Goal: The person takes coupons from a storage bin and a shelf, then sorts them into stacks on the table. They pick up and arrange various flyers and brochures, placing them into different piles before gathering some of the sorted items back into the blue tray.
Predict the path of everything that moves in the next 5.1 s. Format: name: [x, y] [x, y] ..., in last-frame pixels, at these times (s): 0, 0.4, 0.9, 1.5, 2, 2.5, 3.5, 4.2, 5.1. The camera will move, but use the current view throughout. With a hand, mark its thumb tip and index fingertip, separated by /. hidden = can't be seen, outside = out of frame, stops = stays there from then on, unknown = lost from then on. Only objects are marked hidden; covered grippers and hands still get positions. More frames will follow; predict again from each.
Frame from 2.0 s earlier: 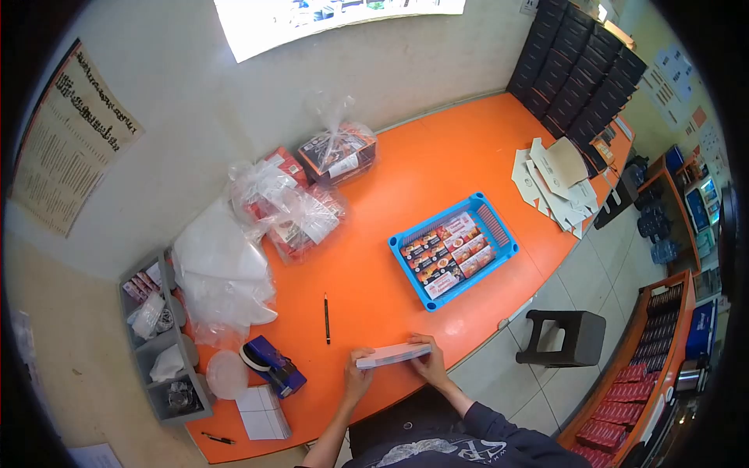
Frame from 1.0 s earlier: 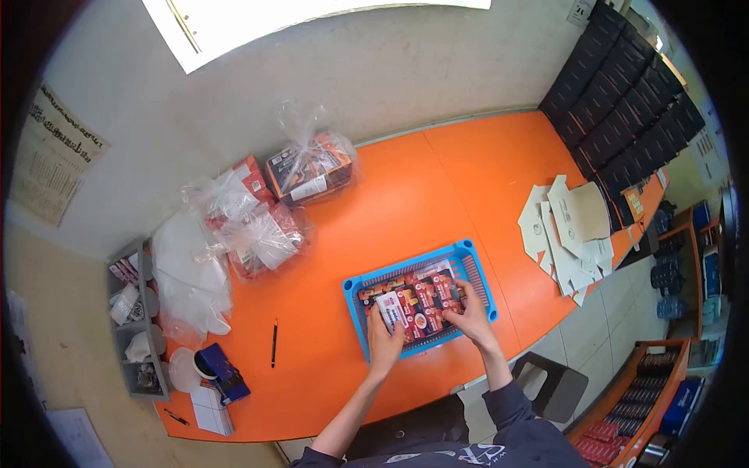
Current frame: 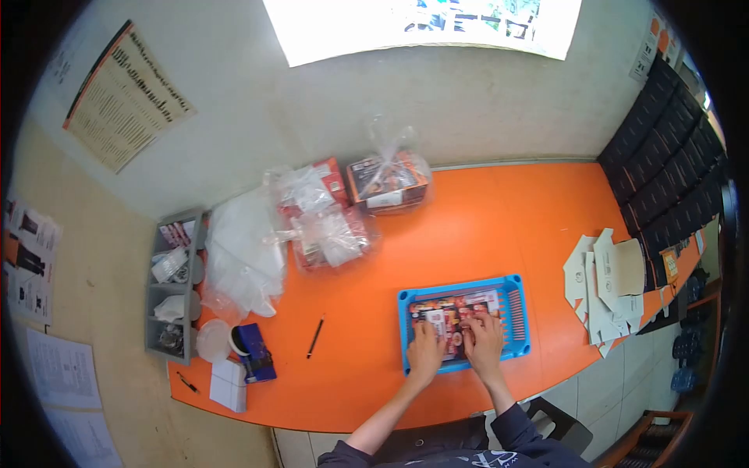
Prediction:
pink takeaway coupon sheet: [178, 232] [178, 232] [178, 232] [156, 211] [154, 307] [153, 315] [173, 316] hidden [277, 347]
stack of long red FREE vouchers: hidden hidden hidden [158, 234] [165, 234] [176, 239] [164, 247] [146, 226] [352, 382]
left hand: [443, 338]/[431, 328] [197, 406]/[186, 382] [107, 360]/[108, 329] [136, 292]/[136, 281] [150, 308]/[146, 308] [149, 316]/[148, 316] [167, 340]/[167, 324] [177, 338]/[169, 322] [268, 361]/[262, 343]
right hand: [469, 331]/[467, 325] [451, 327]/[450, 320] [175, 273]/[169, 268] [160, 218]/[159, 209] [178, 236]/[179, 226] [189, 244]/[187, 229] [163, 255]/[183, 250] [151, 226]/[151, 216] [351, 398]/[362, 384]

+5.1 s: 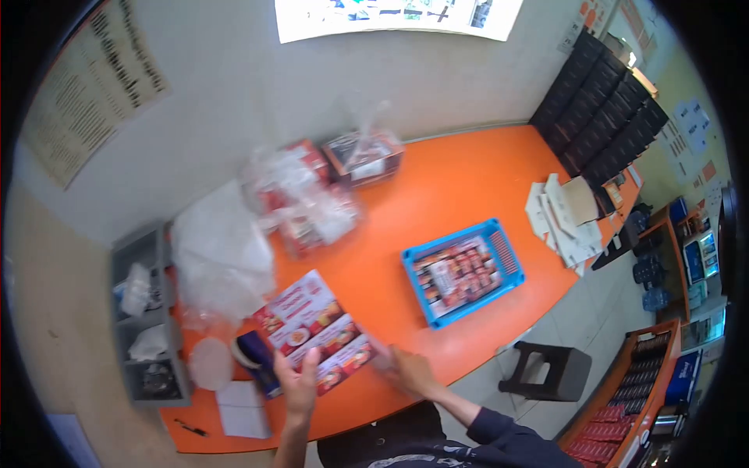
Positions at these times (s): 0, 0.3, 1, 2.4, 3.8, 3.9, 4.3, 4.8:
stack of dark red coupons: [460, 277] [460, 277] [467, 279] [473, 349] [377, 305] stops
pink takeaway coupon sheet: [314, 331] [376, 314] [460, 273] [464, 343] [371, 300] stops
stack of long red FREE vouchers: [384, 355] [417, 362] [400, 358] stops
stack of black coupons: [429, 267] [429, 267] [429, 267] [429, 267] [429, 267] [429, 267] [430, 281] [450, 269]
stack of pink takeaway coupons: [472, 247] [472, 247] [472, 247] [472, 247] [455, 311] [437, 327] [432, 326] [424, 336]
left hand: [312, 349]/[295, 332] [392, 325]/[372, 312] [462, 287]/[432, 274] [451, 357]/[441, 344] [468, 323]/[450, 307] [447, 335]/[431, 322] [438, 335]/[427, 323] [433, 345]/[422, 333]
right hand: [388, 373]/[393, 354] [414, 363]/[410, 336] [475, 264]/[477, 246] [492, 314]/[489, 290] [483, 301]/[475, 290] [469, 285]/[465, 276] [439, 280]/[450, 270] [457, 260]/[453, 244]

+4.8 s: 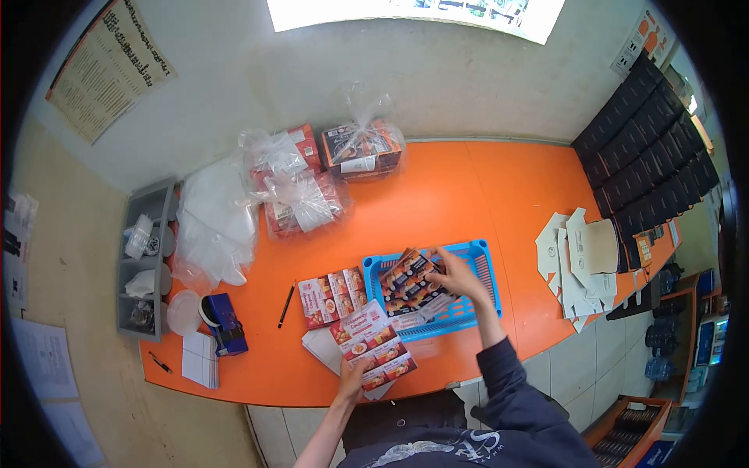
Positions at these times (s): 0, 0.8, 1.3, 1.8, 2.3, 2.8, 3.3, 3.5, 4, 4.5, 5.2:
stack of black coupons: [413, 288] [409, 295] [418, 293] [420, 295] [419, 313] [415, 310] [416, 312] [416, 311] [420, 304] [412, 309] [409, 308]
stack of pink takeaway coupons: [372, 345] [384, 335] [381, 335] [371, 338] [382, 341] [385, 340] [386, 339] [373, 347] [436, 355] [482, 351] [463, 293]
left hand: [370, 358]/[367, 342] [379, 348]/[375, 333] [375, 346]/[371, 332] [367, 352]/[362, 338] [383, 354]/[380, 337] [383, 352]/[382, 337] [382, 351]/[378, 337] [377, 359]/[373, 343] [420, 357]/[399, 332] [451, 305]/[447, 282] [438, 302]/[434, 277]
right hand: [424, 279]/[426, 261] [408, 298]/[434, 285] [424, 288]/[435, 275] [420, 296]/[422, 274] [407, 315]/[392, 288] [406, 312]/[389, 289] [405, 305]/[386, 285] [408, 315]/[399, 287] [449, 362]/[451, 336] [492, 355]/[497, 342] [472, 291]/[475, 279]

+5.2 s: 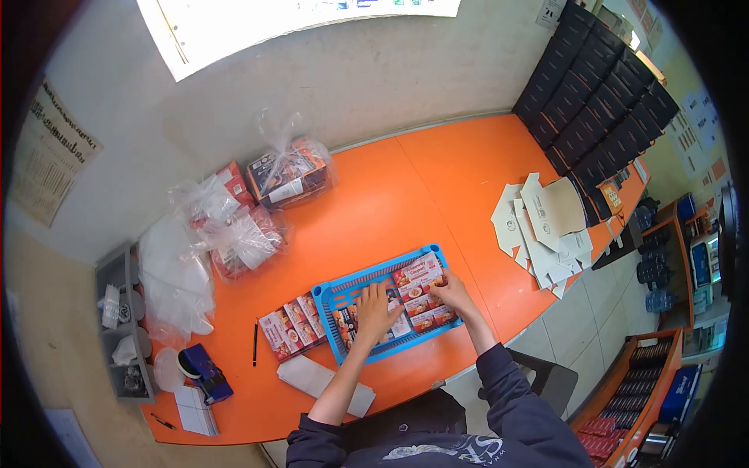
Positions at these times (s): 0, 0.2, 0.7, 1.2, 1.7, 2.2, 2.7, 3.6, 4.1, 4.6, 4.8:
stack of long red FREE vouchers: [324, 385] [324, 385] [324, 385] [324, 385] [324, 385] [324, 385] [324, 385] [324, 385] [322, 385] [320, 395] [302, 409]
left hand: [398, 308]/[387, 285] [394, 307]/[388, 289] [394, 307]/[387, 288] [399, 305]/[384, 287] [398, 318]/[384, 289] [383, 307]/[375, 294] [378, 308]/[376, 299] [319, 368]/[311, 354] [328, 411]/[318, 390] [315, 417]/[308, 397] [272, 418]/[272, 405]
right hand: [430, 289]/[432, 276] [424, 289]/[430, 276] [427, 298]/[439, 267] [425, 303]/[424, 285] [436, 313]/[431, 291] [442, 290]/[445, 269] [445, 283]/[445, 269] [406, 336]/[405, 321] [317, 396]/[320, 366] [315, 400]/[319, 373] [303, 415]/[294, 400]

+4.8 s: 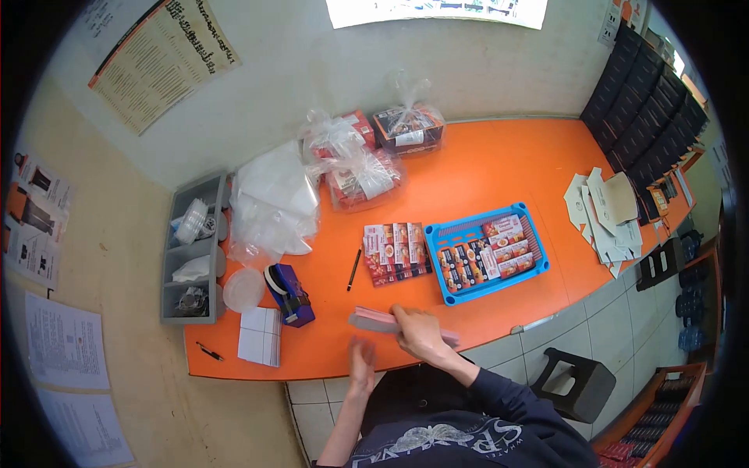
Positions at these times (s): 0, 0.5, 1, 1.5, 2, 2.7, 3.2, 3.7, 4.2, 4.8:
stack of long red FREE vouchers: [401, 326] [405, 347] [416, 360] [411, 336] [412, 333] [439, 329] [476, 235] stops
left hand: [358, 342]/[355, 335] [363, 341]/[379, 341] [381, 363]/[381, 346] [377, 345]/[366, 337] [385, 344]/[369, 339] [408, 340]/[397, 328] [457, 244]/[443, 229] [461, 258]/[435, 232] [456, 261]/[437, 235] [454, 258]/[433, 239]
right hand: [402, 332]/[397, 313] [404, 351]/[397, 345] [455, 341]/[451, 313] [444, 333]/[447, 325] [445, 330]/[447, 320] [476, 329]/[480, 312] [500, 231]/[503, 218] [498, 232]/[502, 218] [499, 229]/[499, 220] [500, 228]/[504, 216]

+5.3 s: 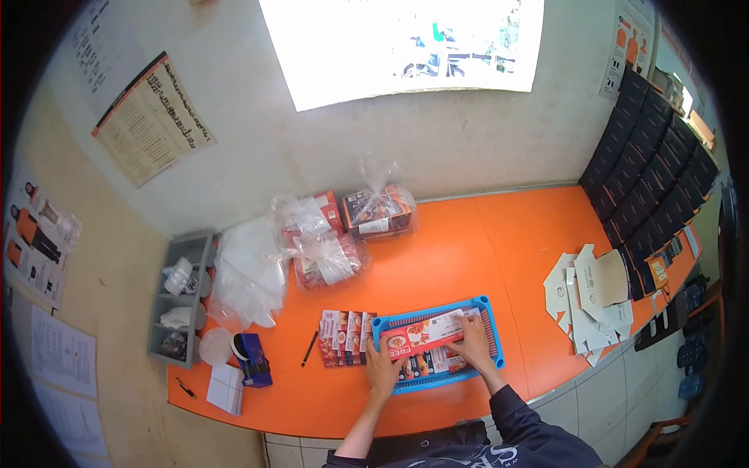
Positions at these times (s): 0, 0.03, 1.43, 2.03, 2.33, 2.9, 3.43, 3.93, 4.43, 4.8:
blue plastic tray: [438, 344] [438, 344] [441, 355] [359, 422] [296, 419] [199, 406] [177, 388] [185, 381] stops
stack of long red FREE vouchers: [423, 335] [423, 334] [149, 367] stops
black ballpoint pen: [186, 387] [186, 387] [186, 387] [186, 387] [186, 387] [173, 402] [161, 416] [182, 419] [180, 415] [172, 419]
left hand: [405, 357]/[387, 336] [405, 358]/[387, 336] [211, 396]/[202, 393] [184, 342]/[188, 344] [172, 376]/[166, 378] [181, 406]/[181, 405] [165, 411]/[169, 413] [184, 407]/[184, 407] [183, 404]/[182, 403] [174, 411]/[174, 409]
right hand: [450, 342]/[459, 319] [451, 345]/[456, 322] [494, 366]/[491, 362] outside/[366, 466] outside/[332, 464] [219, 419]/[219, 412] [193, 401]/[194, 395] [224, 395]/[237, 390] [230, 387]/[243, 384] [232, 387]/[247, 381]

